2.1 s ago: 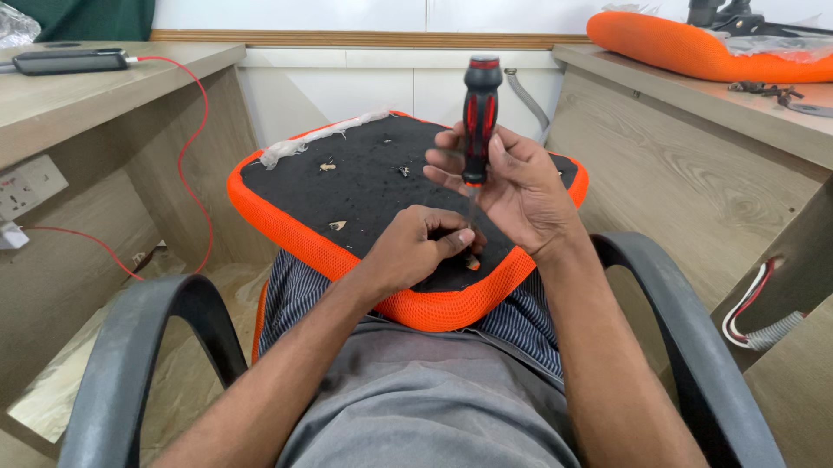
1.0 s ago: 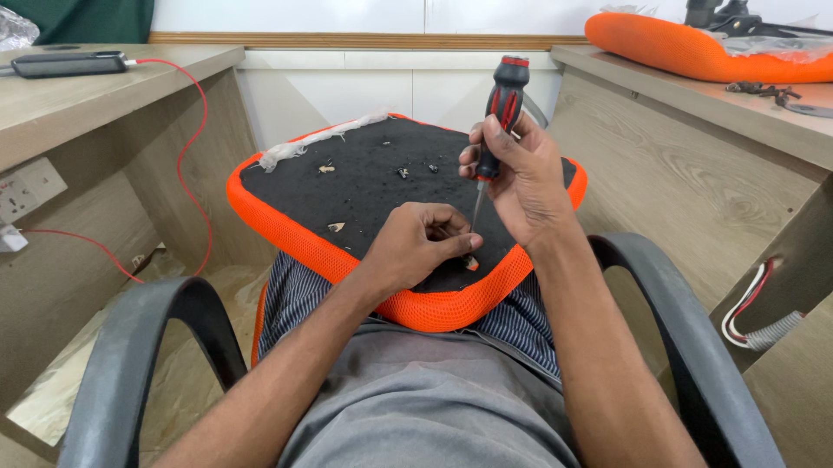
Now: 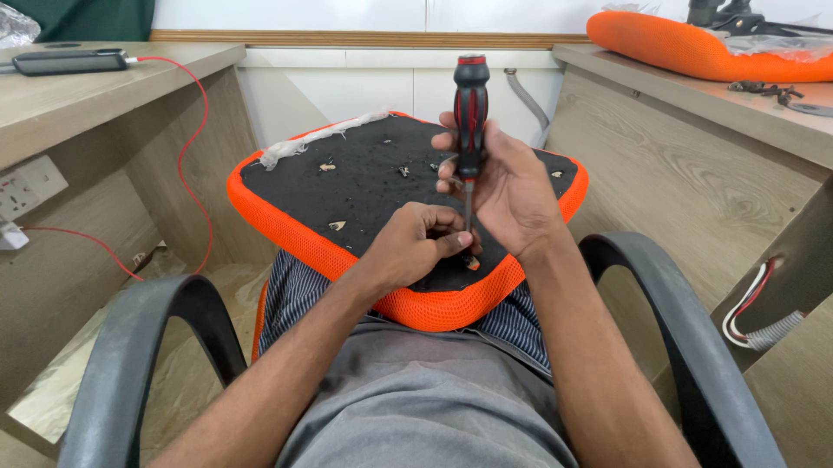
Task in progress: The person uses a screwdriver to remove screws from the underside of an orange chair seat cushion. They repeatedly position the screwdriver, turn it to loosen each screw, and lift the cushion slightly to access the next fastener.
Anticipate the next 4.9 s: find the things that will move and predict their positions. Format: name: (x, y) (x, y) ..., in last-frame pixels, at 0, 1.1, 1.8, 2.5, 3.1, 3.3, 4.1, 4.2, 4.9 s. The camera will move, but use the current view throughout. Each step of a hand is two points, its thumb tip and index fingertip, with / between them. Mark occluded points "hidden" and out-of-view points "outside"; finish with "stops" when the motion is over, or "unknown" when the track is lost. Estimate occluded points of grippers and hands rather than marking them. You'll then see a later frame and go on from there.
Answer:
red and black screwdriver: (470, 140) (483, 142) (457, 142) (463, 144) (449, 143) (452, 143) (461, 145) (465, 145) (472, 145)
right hand: (495, 121)/(450, 118) (487, 126)/(464, 118) (471, 135)/(440, 131) (482, 123)/(446, 126) (471, 128)/(443, 134) (468, 134)/(439, 134) (484, 128)/(442, 132) (485, 128)/(452, 129) (487, 132)/(456, 122)

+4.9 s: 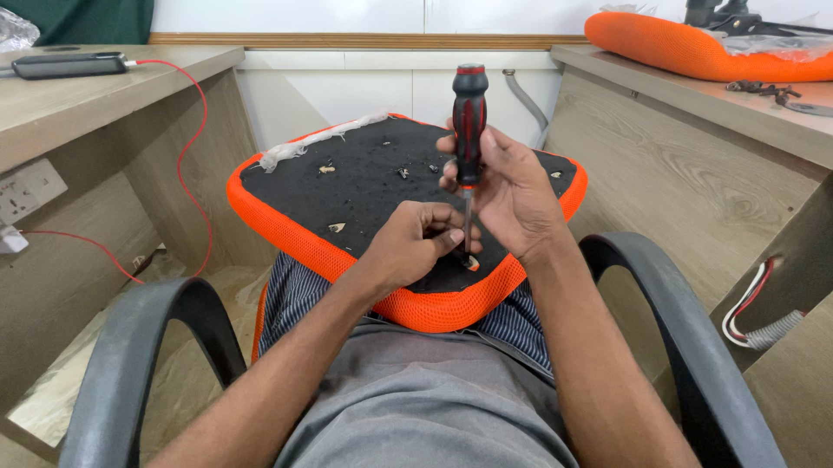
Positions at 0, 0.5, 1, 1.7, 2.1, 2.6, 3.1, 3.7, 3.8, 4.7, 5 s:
red and black screwdriver: (469, 146) (476, 147) (483, 147) (478, 148) (472, 152) (486, 157) (491, 166) (500, 168) (501, 170) (498, 173) (512, 136)
black screw: (467, 257) (467, 256) (467, 256) (465, 259) (466, 261) (466, 262) (466, 267) (465, 265) (468, 267) (469, 271) (457, 228)
left hand: (462, 235)/(473, 234) (468, 233)/(473, 240) (476, 239)/(467, 236) (477, 240)/(467, 233) (475, 245)/(461, 244) (475, 246)/(479, 252) (474, 250)/(481, 257) (481, 250)/(477, 248) (478, 252)/(476, 251) (478, 256)/(480, 267) (457, 210)/(461, 212)
right hand: (484, 132)/(453, 123) (478, 136)/(450, 127) (467, 141)/(474, 130) (473, 150)/(473, 125) (492, 138)/(449, 133) (515, 155)/(467, 145) (496, 184)/(475, 161) (525, 168)/(478, 141) (522, 171)/(476, 145) (503, 192)/(491, 163) (515, 130)/(509, 120)

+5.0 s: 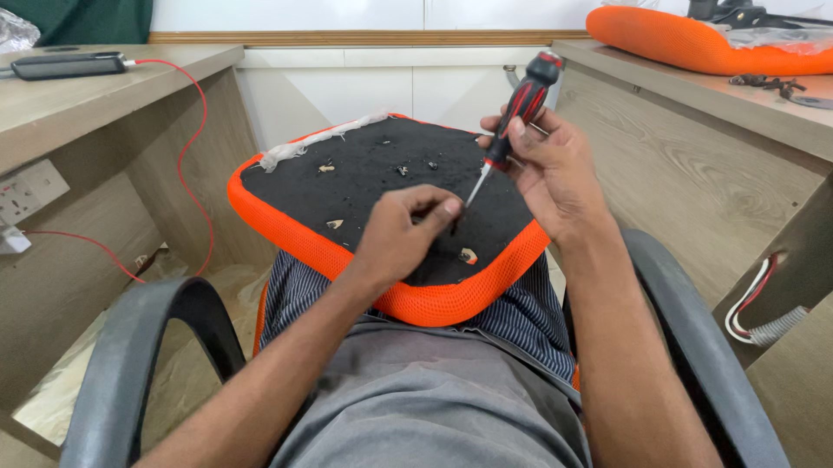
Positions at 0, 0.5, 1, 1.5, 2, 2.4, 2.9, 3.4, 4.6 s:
red and black screwdriver: (510, 130) (537, 149) (548, 169) (471, 182) (543, 163) (579, 163) (551, 164) (540, 156) (561, 172)
orange seat cushion with black underside: (405, 207) (405, 207) (406, 205) (389, 198) (396, 199) (397, 200) (383, 211) (382, 217) (406, 213)
black screw: (456, 224) (339, 211) hidden hidden hidden hidden hidden hidden hidden
left hand: (456, 205)/(460, 208) (352, 219)/(350, 214) (339, 216)/(288, 235) (306, 206)/(270, 235) (321, 209)/(298, 235) (316, 216)/(291, 230) (245, 218)/(232, 228) (256, 215)/(226, 229) (268, 208)/(247, 228)
right hand: (513, 123)/(506, 114) (536, 110)/(535, 115) (573, 115)/(528, 160) (488, 131)/(459, 175) (532, 126)/(530, 133) (564, 146)/(568, 150) (535, 182)/(567, 193) (522, 174)/(539, 188) (547, 189)/(565, 198)

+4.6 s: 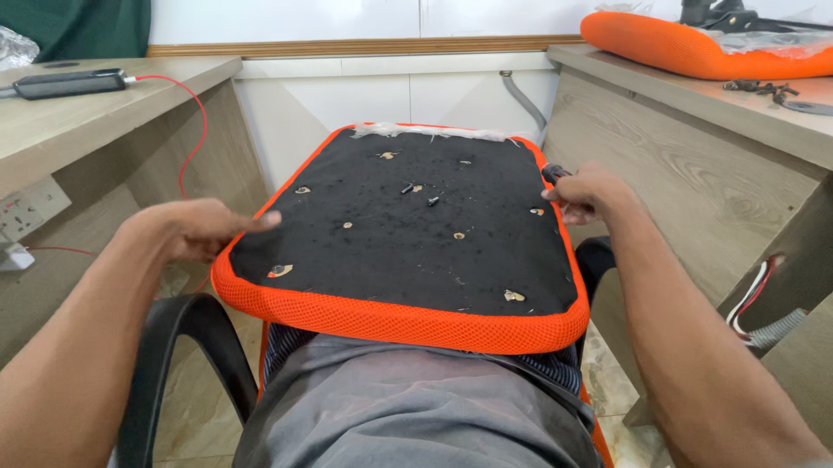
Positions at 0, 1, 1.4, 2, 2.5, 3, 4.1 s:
red and black screwdriver: (560, 179) (552, 200) (547, 184) (578, 193) (583, 178) (583, 195) (486, 195)
orange seat cushion with black underside: (410, 224) (372, 229) (360, 223) (357, 231) (372, 234) (370, 220) (381, 229)
left hand: (271, 222)/(250, 243) (229, 270)/(241, 278) (207, 231)/(206, 240) (222, 230)/(222, 245) (240, 226)/(237, 224) (224, 192)/(218, 203) (281, 206)/(265, 200)
right hand: (546, 196)/(565, 205) (515, 181)/(535, 187) (529, 185)/(540, 194) (530, 176)/(544, 189) (557, 183)/(582, 182) (560, 209)/(582, 206) (461, 198)/(469, 190)

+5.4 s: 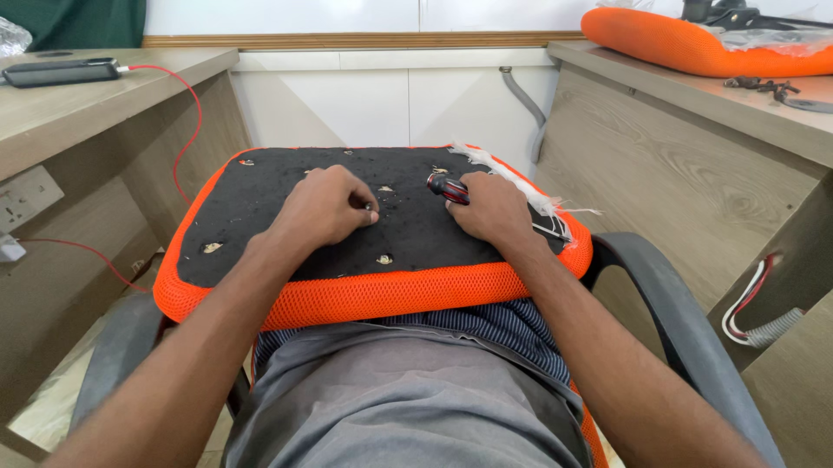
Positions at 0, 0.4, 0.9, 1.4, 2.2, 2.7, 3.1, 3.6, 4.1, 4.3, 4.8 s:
red and black screwdriver: (484, 204) (440, 202) (405, 205) (405, 206) (405, 205) (405, 207) (406, 207) (407, 209) (359, 138) (340, 133) (339, 131)
black screw: (368, 208) (315, 204) (308, 210) (317, 215) (307, 205) (311, 210) stops
left hand: (371, 220)/(373, 211) (321, 212)/(321, 195) (309, 212)/(312, 200) (303, 212)/(319, 205) (310, 213)/(313, 210) (309, 215)/(314, 210) (293, 210)/(325, 198) (295, 213)/(323, 195) (304, 220)/(307, 198) (307, 221)/(307, 207) (308, 219)/(302, 204)
right hand: (452, 207)/(467, 204) (396, 209)/(421, 200) (361, 214)/(381, 200) (362, 215)/(382, 203) (363, 216)/(383, 205) (363, 215)/(383, 203) (363, 216)/(383, 205) (363, 216)/(382, 204) (315, 125)/(338, 131) (296, 114)/(334, 134) (302, 104)/(337, 134)

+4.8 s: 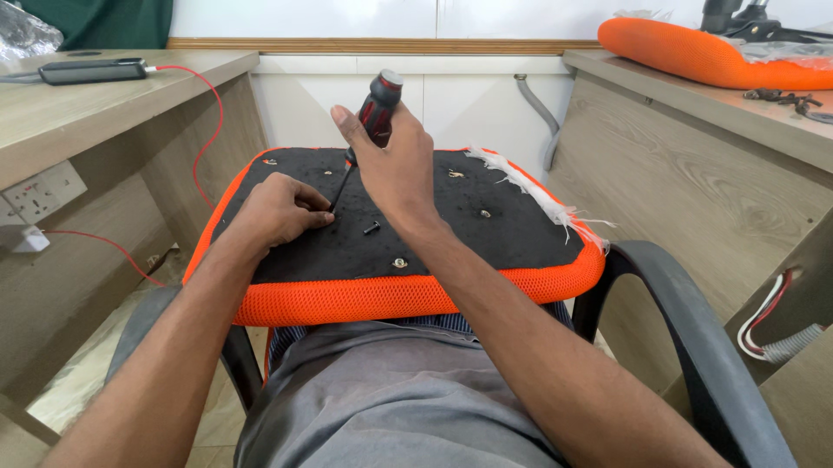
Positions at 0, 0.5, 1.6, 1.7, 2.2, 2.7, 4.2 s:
red and black screwdriver: (364, 137) (352, 139) (344, 130) (339, 130) (342, 131) (330, 126) (322, 127)
left hand: (328, 221)/(323, 206) (329, 223)/(329, 212) (336, 212)/(326, 202) (335, 213)/(325, 203) (330, 209)/(331, 197) (320, 202)/(329, 195) (325, 202)/(334, 199)
right hand: (331, 110)/(362, 139) (325, 122)/(350, 130) (320, 141)/(325, 135) (320, 144)/(320, 134) (327, 159)/(328, 152) (318, 162)/(325, 154) (334, 171)/(324, 165)

